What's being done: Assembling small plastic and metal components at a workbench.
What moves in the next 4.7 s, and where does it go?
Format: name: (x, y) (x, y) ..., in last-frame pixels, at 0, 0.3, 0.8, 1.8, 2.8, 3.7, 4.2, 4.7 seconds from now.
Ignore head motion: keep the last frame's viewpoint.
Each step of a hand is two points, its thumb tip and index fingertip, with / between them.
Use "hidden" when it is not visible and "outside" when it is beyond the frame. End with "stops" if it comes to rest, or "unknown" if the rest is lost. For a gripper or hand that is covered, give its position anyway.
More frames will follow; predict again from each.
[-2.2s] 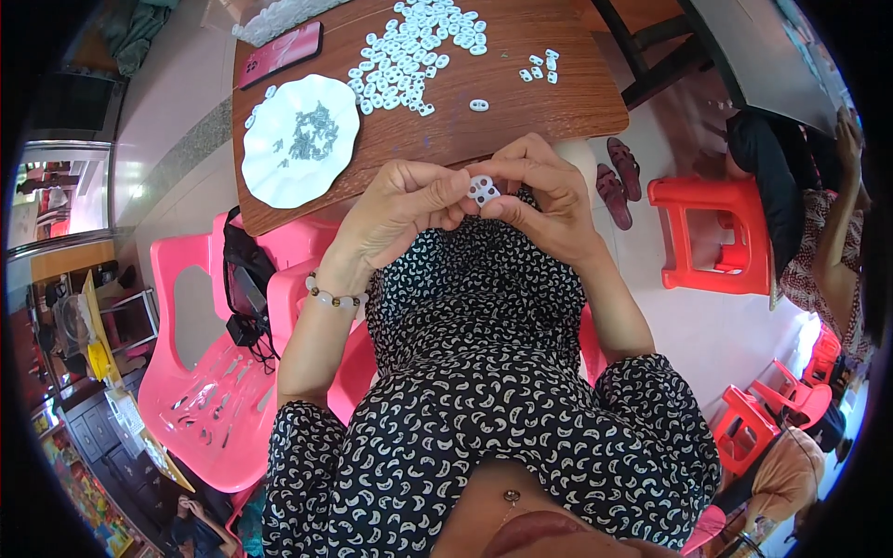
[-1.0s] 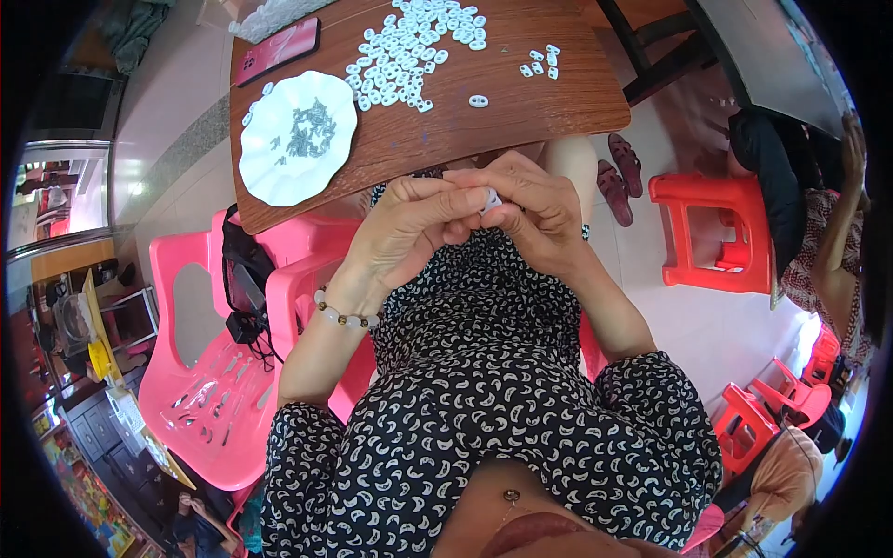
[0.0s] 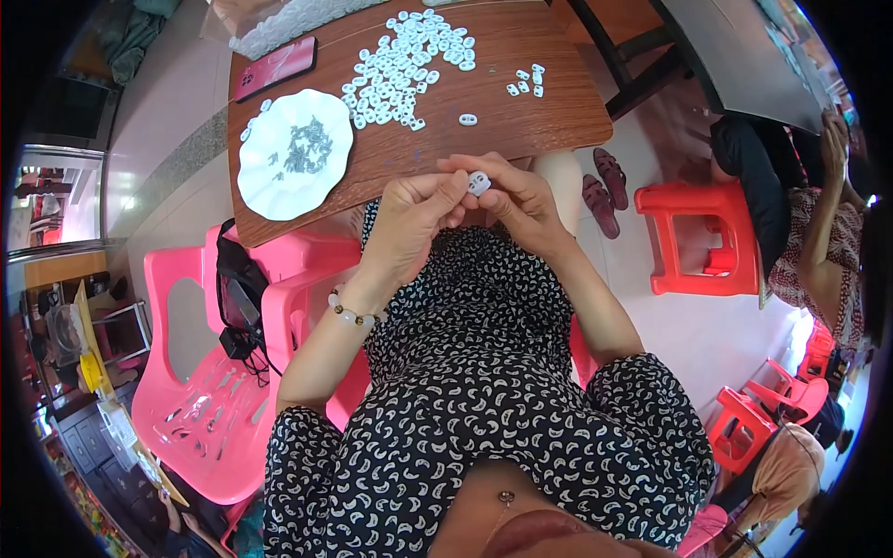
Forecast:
white plastic socket assembly: (479, 183) (481, 179) (491, 168) outside hidden hidden hidden hidden
left hand: (458, 175)/(475, 193) (461, 172)/(477, 192) (476, 161)/(488, 180) (421, 139)/(442, 159) (425, 146)/(444, 165) stops
right hand: (481, 195)/(458, 161) (485, 193)/(460, 158) (489, 182)/(476, 151) outside outside (488, 114)/(485, 105) (449, 122)/(444, 114) (427, 119)/(427, 111)

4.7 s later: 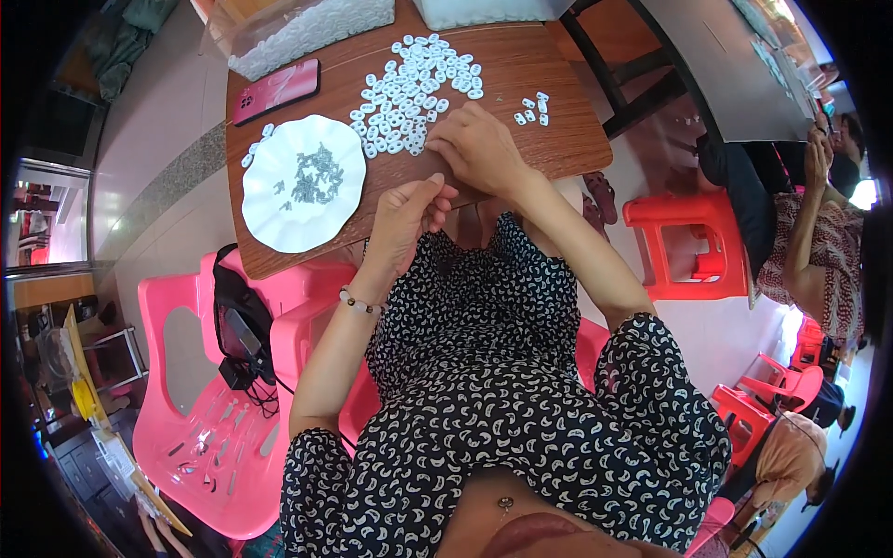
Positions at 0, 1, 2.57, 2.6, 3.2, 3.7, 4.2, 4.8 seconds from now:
small white rectangular two-hole insert: (444, 163) (481, 186) (511, 182) (509, 183) (492, 193) stops
left hand: (436, 176)/(452, 194) (472, 189)/(476, 196) (260, 181)/(258, 179) (260, 183)/(258, 181) (272, 188)/(267, 187) (271, 181)/(267, 182) (284, 186)/(276, 187) (314, 163)/(324, 163)
right hand: (436, 146)/(436, 139) (486, 189)/(483, 188) (510, 186)/(513, 190) (508, 187)/(512, 191) (494, 198)/(497, 200) stops

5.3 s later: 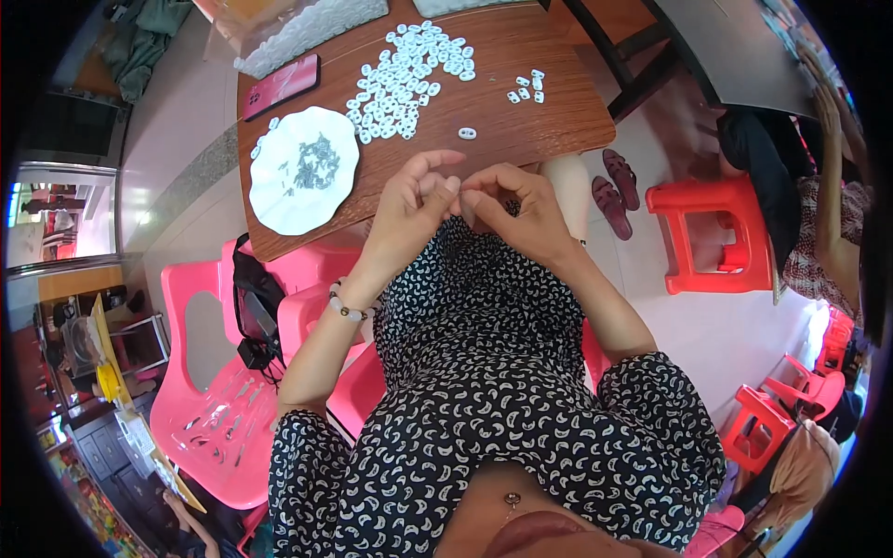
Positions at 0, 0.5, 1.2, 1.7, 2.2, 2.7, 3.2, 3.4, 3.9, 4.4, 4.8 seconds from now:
small white rectangular two-hole insert: hidden hidden hidden hidden hidden hidden (514, 147) (514, 146) (493, 171) stops
left hand: (457, 182)/(461, 162) (459, 185)/(469, 191) outside (437, 298)/(477, 305) (487, 176)/(494, 183) (475, 177)/(486, 190) (472, 170)/(480, 177) (467, 172)/(476, 179) (472, 172)/(478, 176) (470, 170)/(478, 178) (473, 174)/(479, 184)
right hand: (475, 197)/(471, 194) (488, 186)/(489, 183) (493, 184)/(494, 184) (491, 183)/(493, 181) (506, 181)/(511, 179) (498, 187)/(501, 181) (513, 160)/(514, 147) (518, 155)/(517, 149) (502, 175)/(498, 179) (500, 178)/(499, 184) (500, 181)/(503, 190)

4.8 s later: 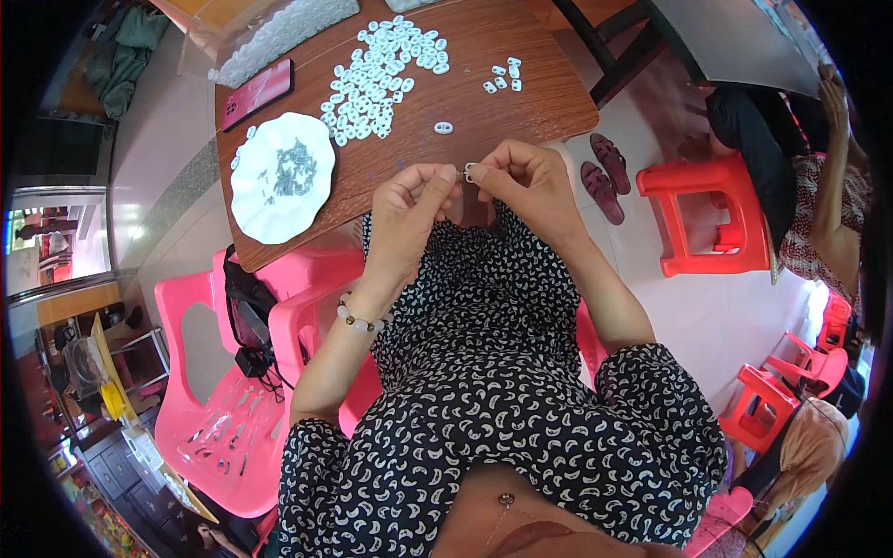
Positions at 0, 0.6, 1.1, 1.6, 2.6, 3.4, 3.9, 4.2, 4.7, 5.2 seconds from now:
small white rectangular two-hole insert: (470, 172) (470, 173) (467, 178) (464, 182) (461, 180) (459, 180) (463, 173) (474, 163) (489, 152) (490, 154)
white oval two-hole plastic housing: (442, 127) (442, 127) (442, 127) (442, 127) (442, 127) (442, 127) (442, 127) (442, 127) (444, 128) (441, 146)
thin metal contact pin: (460, 173) (460, 174) (459, 176) (457, 176) (452, 176) (452, 174) (452, 173) (461, 164) (477, 150) (478, 152)
left hand: (448, 170)/(457, 180) (446, 172)/(457, 181) (450, 175)/(458, 184) (453, 179)/(457, 184) (436, 174)/(451, 184) (445, 176)/(456, 186) (422, 171)/(451, 181) (421, 164)/(429, 160) (449, 135)/(442, 120) (429, 143)/(443, 147)
right hand: (477, 174)/(482, 184) (478, 175)/(481, 184) (473, 180)/(478, 187) (469, 185)/(476, 192) (467, 181)/(471, 188) (466, 183)/(469, 189) (468, 174)/(471, 184) (478, 167)/(480, 176) (497, 151)/(495, 158) (497, 153)/(495, 161)

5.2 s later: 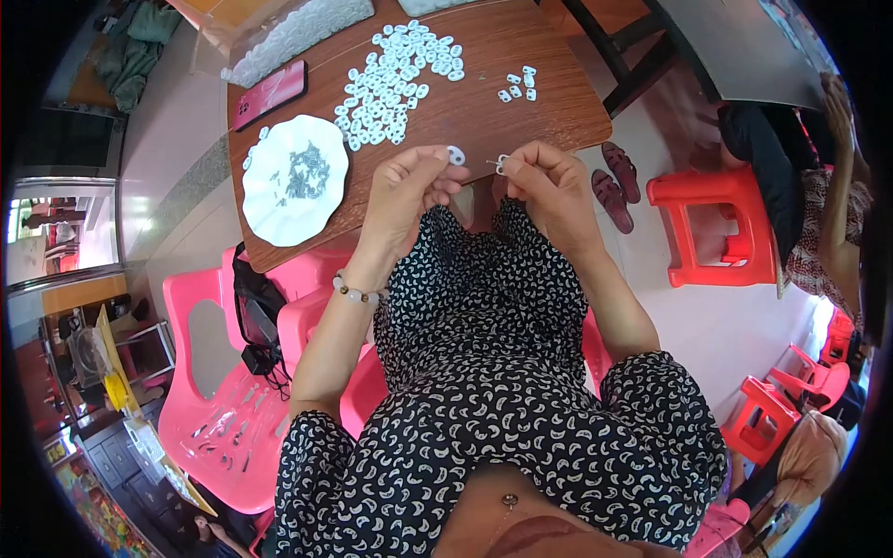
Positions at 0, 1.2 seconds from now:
small white rectangular two-hole insert: (502, 165) (480, 187)
white oval two-hole plastic housing: (455, 155) (465, 197)
left hand: (443, 151)/(456, 156) (453, 197)/(467, 195)
right hand: (510, 163)/(508, 171) (487, 186)/(489, 197)

